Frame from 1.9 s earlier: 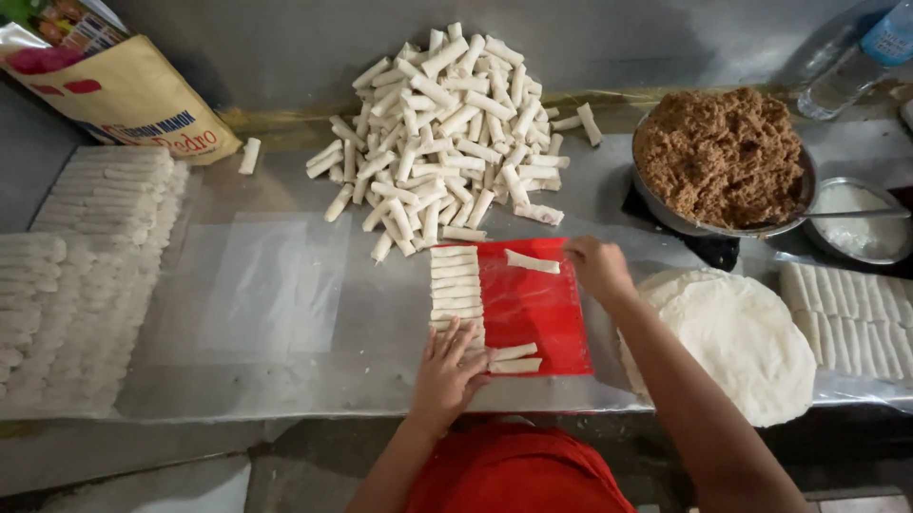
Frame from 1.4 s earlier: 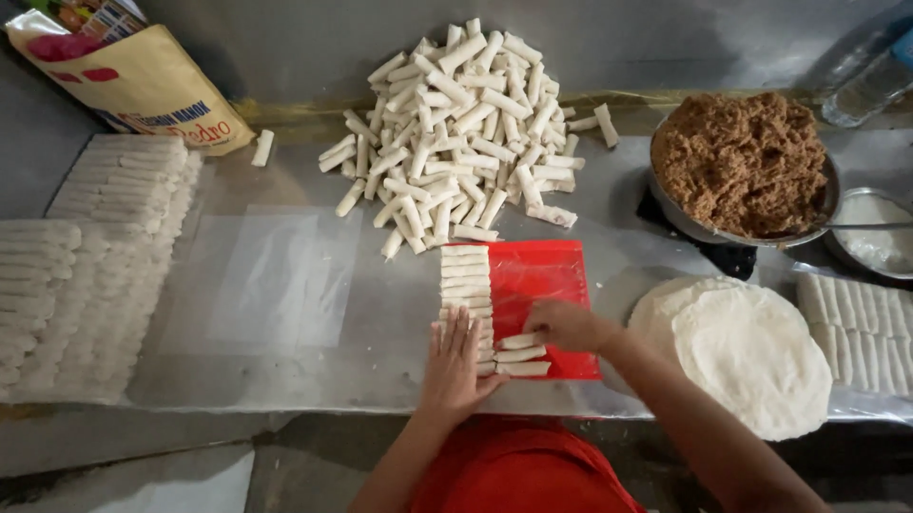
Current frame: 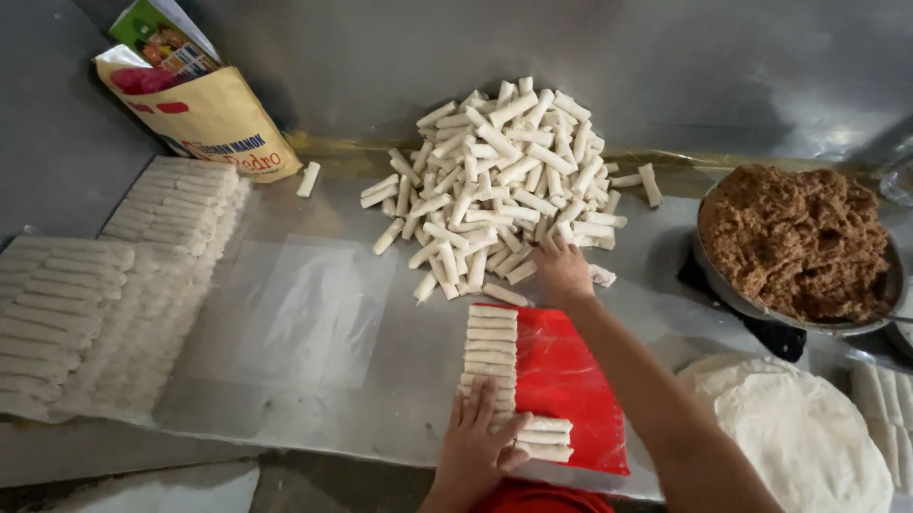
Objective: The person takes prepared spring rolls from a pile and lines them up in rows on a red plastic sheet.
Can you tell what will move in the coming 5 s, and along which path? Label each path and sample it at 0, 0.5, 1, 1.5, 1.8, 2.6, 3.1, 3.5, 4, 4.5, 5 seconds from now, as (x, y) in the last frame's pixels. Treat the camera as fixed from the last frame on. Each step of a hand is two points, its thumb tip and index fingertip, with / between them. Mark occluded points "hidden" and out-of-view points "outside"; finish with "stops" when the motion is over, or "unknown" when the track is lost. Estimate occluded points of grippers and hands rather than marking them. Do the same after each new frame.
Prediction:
white spring roll: (559, 239) (549, 386) (538, 393) stops
white spring roll: hidden hidden hidden (538, 214) (540, 248) (541, 379) stops
white spring roll: hidden hidden hidden hidden hidden hidden hidden (527, 216) (540, 358) (537, 369) (537, 369)
left hand: (525, 453)/(529, 416) (535, 434)/(508, 365) (538, 433)/(531, 385) (538, 430)/(531, 385) (535, 432)/(528, 386) (548, 435)/(510, 359) (541, 438)/(527, 372) (544, 436)/(528, 373) (544, 431)/(507, 349) (546, 438)/(522, 359) (546, 439)/(521, 360)
right hand: (540, 267)/(534, 255) (563, 384)/(556, 385) (548, 336)/(546, 338) (524, 223)/(522, 208) (543, 250)/(544, 250) (551, 373)/(547, 379) (551, 350)/(546, 352) (518, 227)/(523, 211) (547, 357)/(552, 353) (554, 307)/(563, 319) (515, 227)/(510, 214)

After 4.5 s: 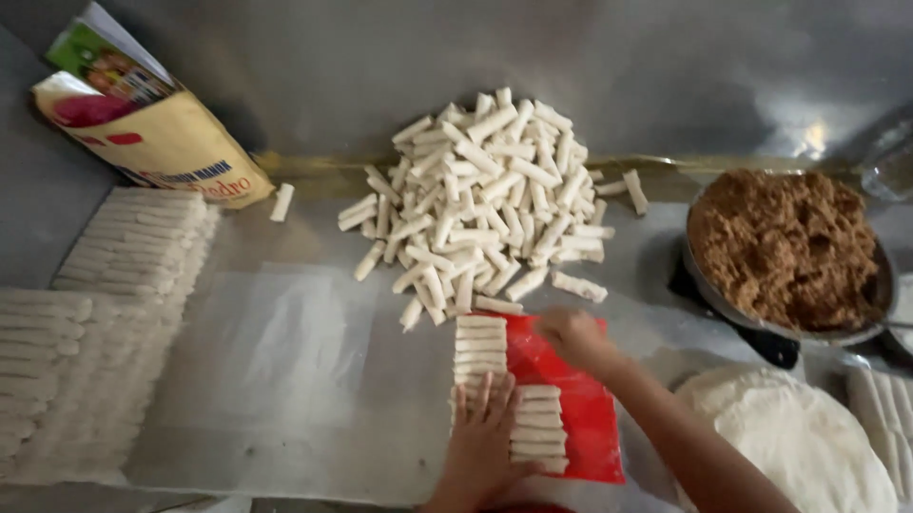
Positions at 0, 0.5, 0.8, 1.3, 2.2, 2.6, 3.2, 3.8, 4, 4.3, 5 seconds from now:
white spring roll: hidden (508, 242) (529, 302) (549, 353) (538, 375) stops
white spring roll: hidden hidden hidden hidden hidden hidden (472, 281) (552, 362) (548, 360) (545, 349) (540, 360)
left hand: (548, 467)/(519, 386) (548, 468)/(518, 386) (539, 412)/(512, 354) (546, 371)/(541, 351) (546, 429)/(520, 362) (543, 434)/(519, 370) (530, 413)/(498, 359) (537, 353)/(539, 349) (521, 360)/(523, 323) (506, 357)/(506, 323) (534, 409)/(515, 364)
right hand: (549, 327)/(559, 340) (504, 244)/(499, 230) (534, 313)/(535, 310) (554, 369)/(548, 331) (530, 372)/(541, 377) (532, 302)/(531, 311) (480, 284)/(481, 279) (566, 364)/(552, 369) (566, 373)/(557, 371) (553, 351)/(556, 342) (462, 288)/(452, 299)

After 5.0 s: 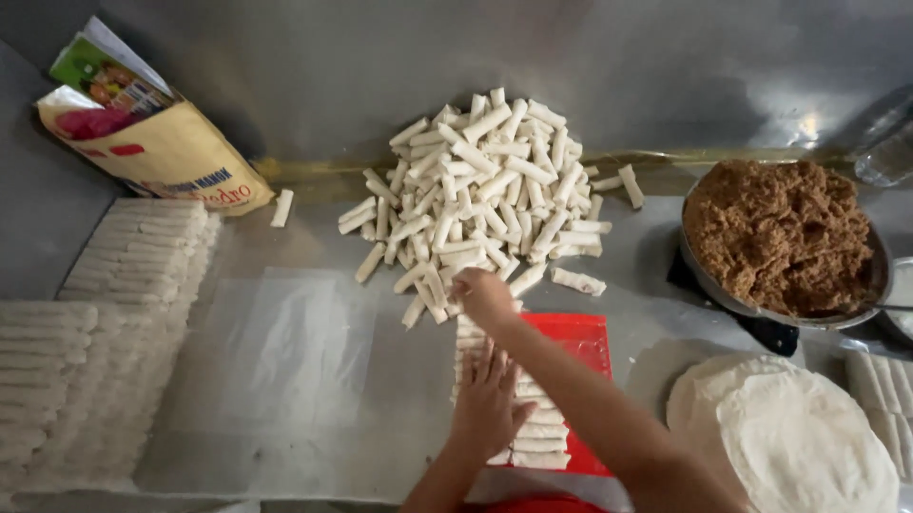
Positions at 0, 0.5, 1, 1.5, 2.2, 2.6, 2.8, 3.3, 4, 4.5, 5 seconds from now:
white spring roll: (492, 304) (493, 310) (539, 336) (537, 343) (535, 353) stops
white spring roll: hidden hidden hidden (472, 279) (486, 315) (546, 346) (562, 353) (530, 342) stops
white spring roll: hidden hidden hidden hidden hidden hidden hidden (442, 311) (442, 311) (440, 303) (481, 326)
left hand: (536, 403)/(516, 359) (538, 400)/(522, 352) (536, 392)/(496, 334) (540, 396)/(512, 346) (508, 356)/(482, 326) (540, 353)/(537, 338) (565, 375)/(546, 342) (532, 352)/(519, 335) (539, 381)/(521, 334) (534, 383)/(523, 341) (535, 389)/(515, 350)
right hand: (461, 287)/(452, 297) (492, 309)/(502, 312) (541, 333)/(540, 336) (486, 290)/(468, 298) (500, 316)/(490, 301) (550, 363)/(549, 324) (581, 362)/(574, 339) (540, 355)/(540, 338) (539, 285)/(522, 296) (441, 300)/(442, 297) (479, 320)/(465, 329)

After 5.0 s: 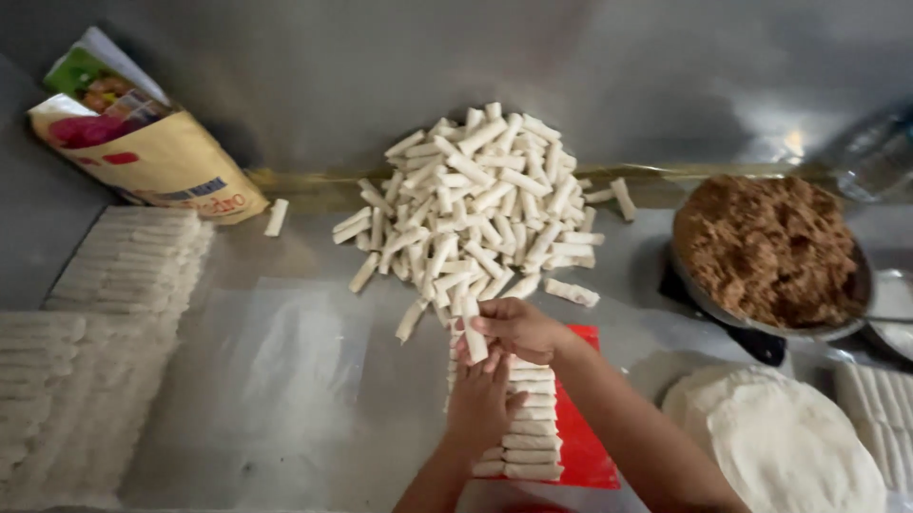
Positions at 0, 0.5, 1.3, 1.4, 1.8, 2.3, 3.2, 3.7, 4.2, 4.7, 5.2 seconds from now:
white spring roll: (474, 328) (546, 314) (523, 333) stops
white spring roll: (364, 272) (364, 272) (364, 272) (364, 272) (364, 272) (360, 262) (578, 327) (590, 360) (586, 340) (578, 341) (562, 327)
left hand: (527, 392)/(508, 353) (530, 376)/(496, 331) (539, 378)/(512, 324) (540, 376)/(515, 326) (536, 374)/(505, 336) (522, 380)/(512, 339) (547, 367)/(530, 330) (584, 363)/(567, 352) (543, 371)/(537, 330) (566, 379)/(536, 329) (574, 381)/(536, 332)
right hand: (472, 323)/(458, 331) (546, 317)/(537, 300) (532, 336)/(530, 335) (532, 332)/(528, 333) (433, 290)/(412, 283) (366, 274)/(357, 269) (581, 344)/(569, 322) (620, 399)/(601, 353) (602, 349)/(599, 342) (593, 347)/(593, 345) (584, 325)/(580, 327)

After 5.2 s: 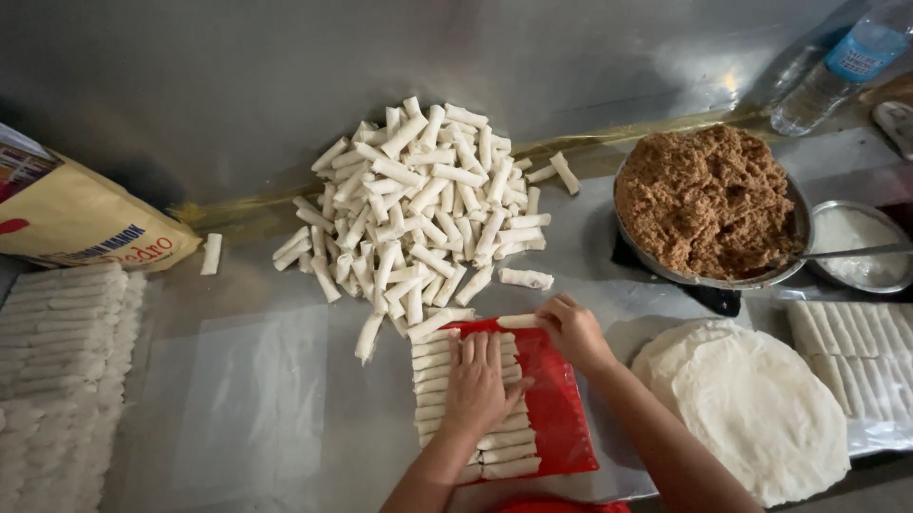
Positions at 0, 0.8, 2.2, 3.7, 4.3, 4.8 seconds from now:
white spring roll: (522, 321) (499, 331) stops
left hand: (538, 379)/(495, 333) (420, 366)/(400, 339) (490, 315)/(488, 284) (530, 379)/(503, 350) (501, 365)/(499, 348) (518, 380)/(487, 333)
right hand: (543, 315)/(540, 318) (521, 338)/(513, 305) (589, 311)/(582, 288) (576, 196)/(574, 166) (453, 183)/(459, 162) (480, 188)/(497, 190)

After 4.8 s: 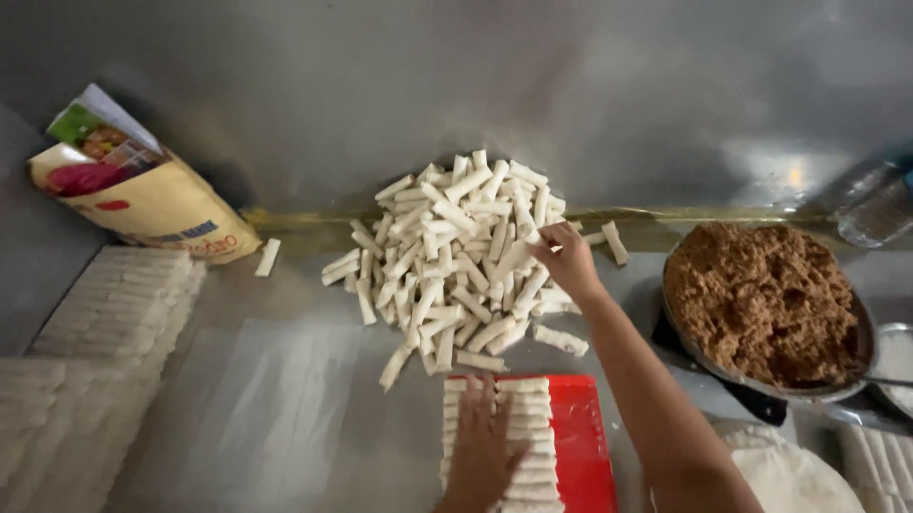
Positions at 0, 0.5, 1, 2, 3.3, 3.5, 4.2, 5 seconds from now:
white spring roll: (531, 245) (554, 245) (496, 363) (497, 467) outside stops
white spring roll: hidden hidden hidden hidden hidden hidden (452, 440) (484, 505)
red plastic sheet: (526, 456) (526, 456) (526, 456) (526, 456) (531, 465) (531, 466) (520, 477) (520, 477)
left hand: (536, 443)/(512, 388) (487, 424)/(468, 385) (498, 404)/(469, 360) (476, 461)/(470, 433) outside outside outside outside
right hand: (528, 244)/(544, 248) (555, 240)/(561, 248) (512, 337)/(498, 322) (527, 478)/(504, 448) outside (501, 472)/(493, 484) (455, 440)/(449, 431) (492, 500)/(486, 491)

